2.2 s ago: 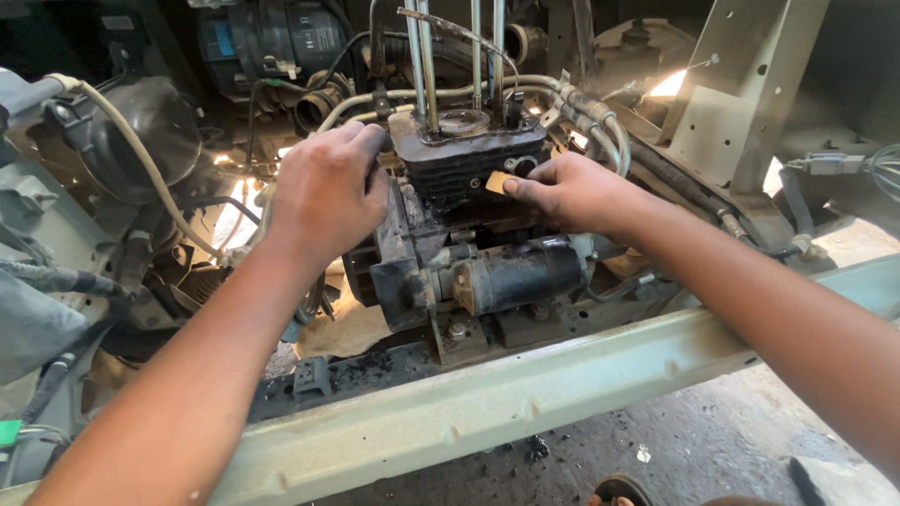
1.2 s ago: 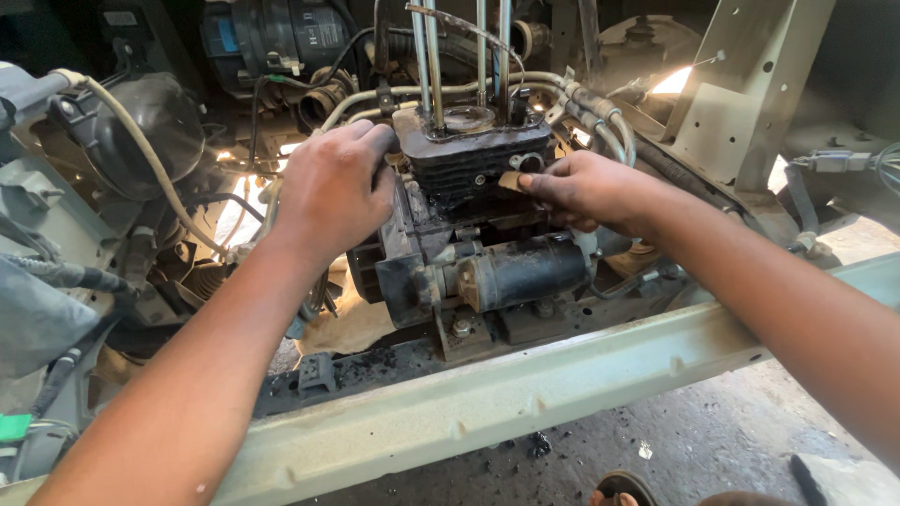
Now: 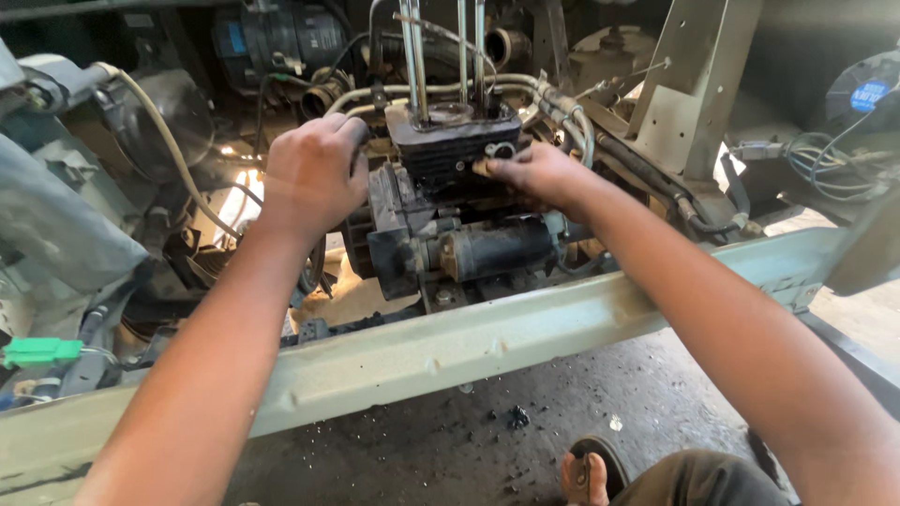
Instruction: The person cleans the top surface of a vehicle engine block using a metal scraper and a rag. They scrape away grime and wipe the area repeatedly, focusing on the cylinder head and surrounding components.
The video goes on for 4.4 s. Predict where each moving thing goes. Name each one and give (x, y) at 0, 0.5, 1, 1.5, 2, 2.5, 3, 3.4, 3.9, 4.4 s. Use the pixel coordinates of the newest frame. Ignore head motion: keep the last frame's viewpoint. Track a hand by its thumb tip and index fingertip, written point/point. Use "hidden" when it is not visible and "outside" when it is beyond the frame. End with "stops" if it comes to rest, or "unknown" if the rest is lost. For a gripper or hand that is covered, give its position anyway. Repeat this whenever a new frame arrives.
flat metal scraper blade: (482, 167) (476, 165) (482, 165) (465, 172) (480, 169) (473, 175) (489, 208) (483, 216) (474, 223) (473, 229)
left hand: (359, 153)/(356, 142) (375, 165)/(372, 152) (367, 158)/(366, 145) (371, 162)/(366, 149) (369, 157)/(370, 142) (369, 155)/(368, 139) (357, 142)/(356, 126) (370, 153)/(373, 134) stops
right hand: (491, 167)/(512, 192) (480, 162)/(505, 186) (488, 160)/(505, 185) (474, 161)/(488, 188) (478, 156)/(483, 185) (474, 164)/(478, 190) (471, 166)/(468, 178) (468, 166)/(463, 174) (453, 174)/(449, 184) (454, 175)/(450, 184)

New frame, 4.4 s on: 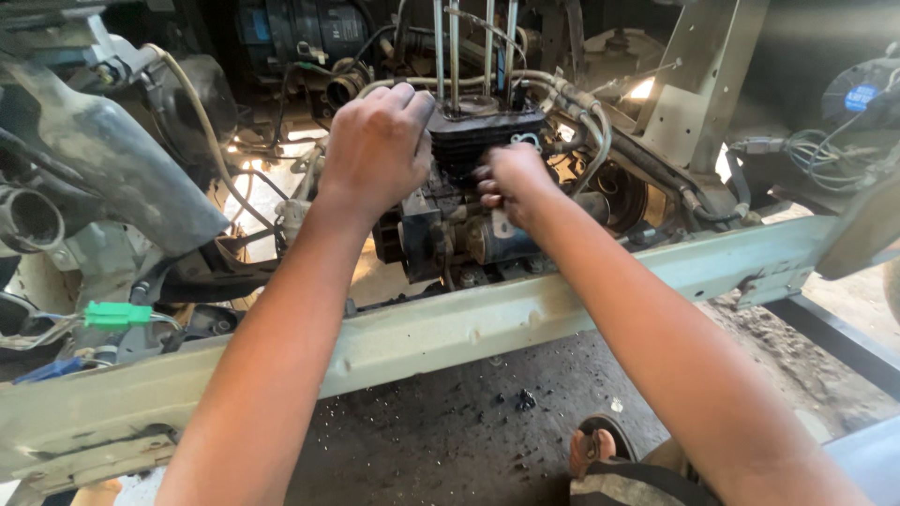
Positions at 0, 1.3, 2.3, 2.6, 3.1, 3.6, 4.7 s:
flat metal scraper blade: (499, 211) (485, 212) (485, 171) (475, 199) (476, 190) (439, 172) (467, 138)
left hand: (421, 130)/(425, 113) (421, 131)/(427, 113) (356, 100)/(351, 82) (340, 97)/(337, 92) (352, 99)/(348, 98) (357, 96)/(353, 94) (390, 136)/(389, 122)
right hand: (483, 158)/(479, 168) (478, 156)/(475, 161) (482, 156)/(476, 167) (461, 152)/(455, 165) (461, 151)/(456, 165) (442, 173)/(449, 195) (492, 153)/(478, 135)

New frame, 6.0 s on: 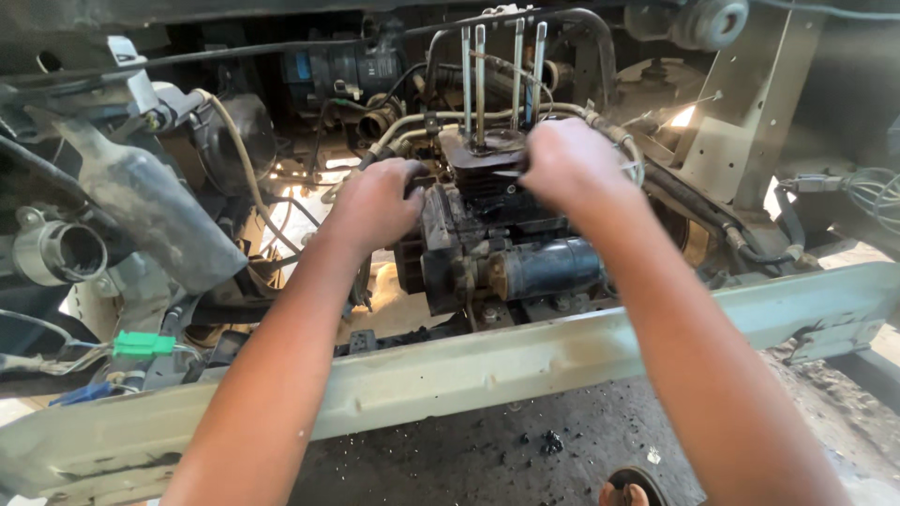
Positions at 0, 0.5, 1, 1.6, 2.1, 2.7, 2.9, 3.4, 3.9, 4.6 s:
flat metal scraper blade: (508, 174) (536, 179) (516, 173) (515, 173) (558, 150) (504, 169) (498, 170) (495, 178) hidden hidden
left hand: (420, 192)/(417, 168) (424, 196)/(422, 181) (425, 197)/(424, 181) (427, 198)/(424, 175) (413, 193)/(414, 182) (427, 202)/(425, 182) (427, 202)/(427, 178) (431, 206)/(431, 182) (431, 208)/(431, 190) (426, 206)/(424, 195)
right hand: (539, 176)/(543, 170) (557, 190)/(548, 175) (535, 183)/(537, 171) (532, 177)/(536, 166) (574, 166)/(580, 147) (533, 180)/(519, 166) (531, 179)/(514, 165) (537, 182)/(513, 178) (526, 177)/(519, 175) (495, 186)/(493, 184)

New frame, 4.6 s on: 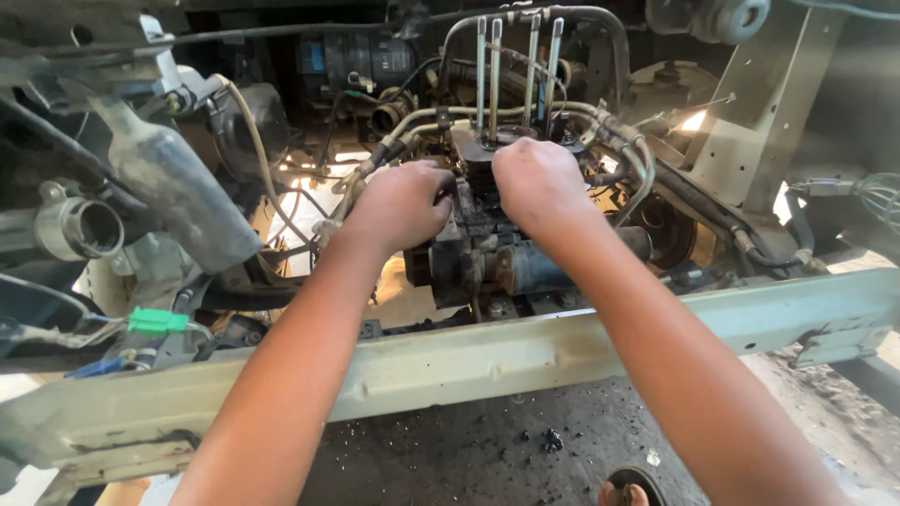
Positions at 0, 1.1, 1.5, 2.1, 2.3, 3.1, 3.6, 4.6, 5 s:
flat metal scraper blade: hidden (577, 165) (523, 169) (567, 162) (519, 166) (515, 161) (503, 165) (473, 173) (613, 130)
left hand: (448, 202)/(446, 190) (452, 199)/(450, 181) (444, 197)/(443, 180) (441, 193)/(440, 182) (444, 197)/(441, 183) (445, 203)/(446, 188) (446, 205)/(443, 191) (362, 131)/(359, 135) (368, 143)/(365, 143)
right hand: (518, 184)/(516, 182) (589, 171)/(587, 161) (552, 181)/(542, 171) (581, 172)/(582, 160) (539, 175)/(551, 157) (532, 166)/(544, 162) (574, 165)/(579, 159) (523, 170)/(514, 160) (623, 155)/(622, 126)

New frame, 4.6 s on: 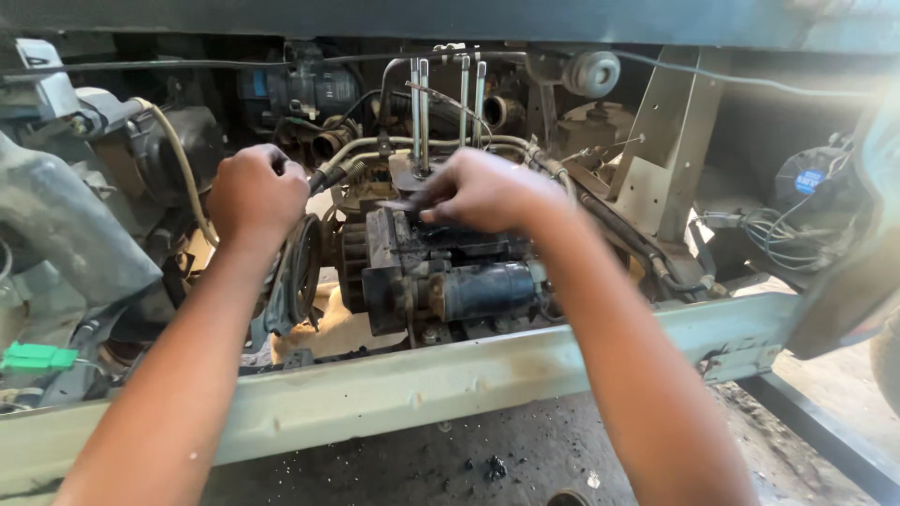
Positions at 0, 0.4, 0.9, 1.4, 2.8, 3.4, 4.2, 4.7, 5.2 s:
flat metal scraper blade: (398, 207) (526, 169) (506, 185) (489, 199) (468, 197) (493, 196) (505, 200) (512, 202) (479, 196)
left hand: (291, 165)/(289, 169) (298, 176)/(297, 176) (308, 180)/(305, 178) (288, 173)/(288, 176) (297, 180)/(298, 185) (301, 178)/(298, 181) (315, 178)/(314, 177) (376, 206)/(366, 199) (375, 213)/(369, 199)
right hand: (443, 204)/(437, 194) (535, 191)/(536, 165) (514, 198)/(520, 195) (497, 216)/(527, 209) (480, 202)/(504, 204) (498, 201)/(518, 201) (556, 194)/(568, 186) (524, 216)/(538, 205) (489, 216)/(500, 210)

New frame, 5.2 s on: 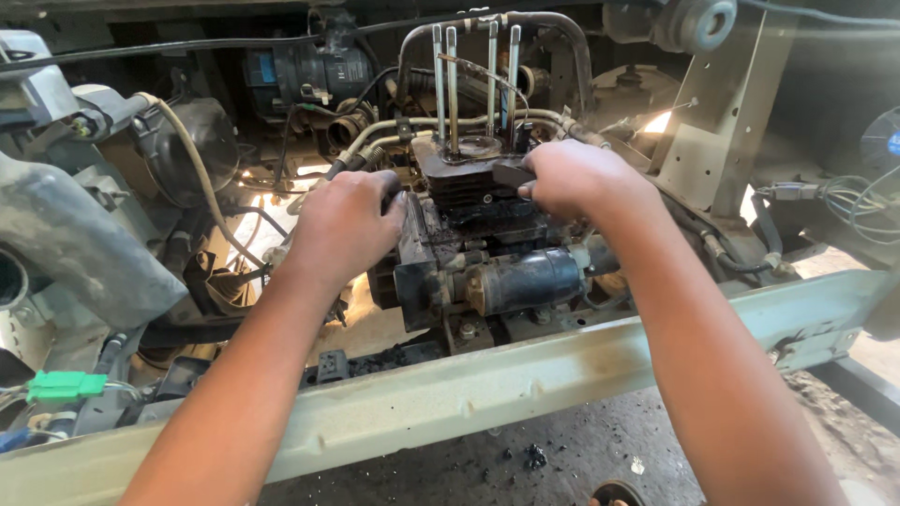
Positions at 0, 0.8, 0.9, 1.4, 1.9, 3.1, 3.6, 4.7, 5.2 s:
flat metal scraper blade: (512, 174) (510, 186) (511, 186) (507, 184) (506, 182) (527, 180) (520, 181) (524, 187) (561, 226)
left hand: (400, 199)/(392, 183) (395, 197)/(385, 188) (395, 197)/(385, 185) (394, 199)/(385, 192) (398, 200)/(390, 193) (327, 164)/(323, 168) (335, 166)/(330, 170) (341, 170)/(335, 174) (327, 158)/(325, 163)
right hand: (524, 197)/(534, 189) (515, 201)/(544, 184) (513, 200)/(542, 183) (511, 192)/(545, 189) (516, 191)/(552, 190) (534, 186)/(570, 180) (525, 185)/(560, 182) (532, 196)/(565, 193) (523, 175)/(525, 191)

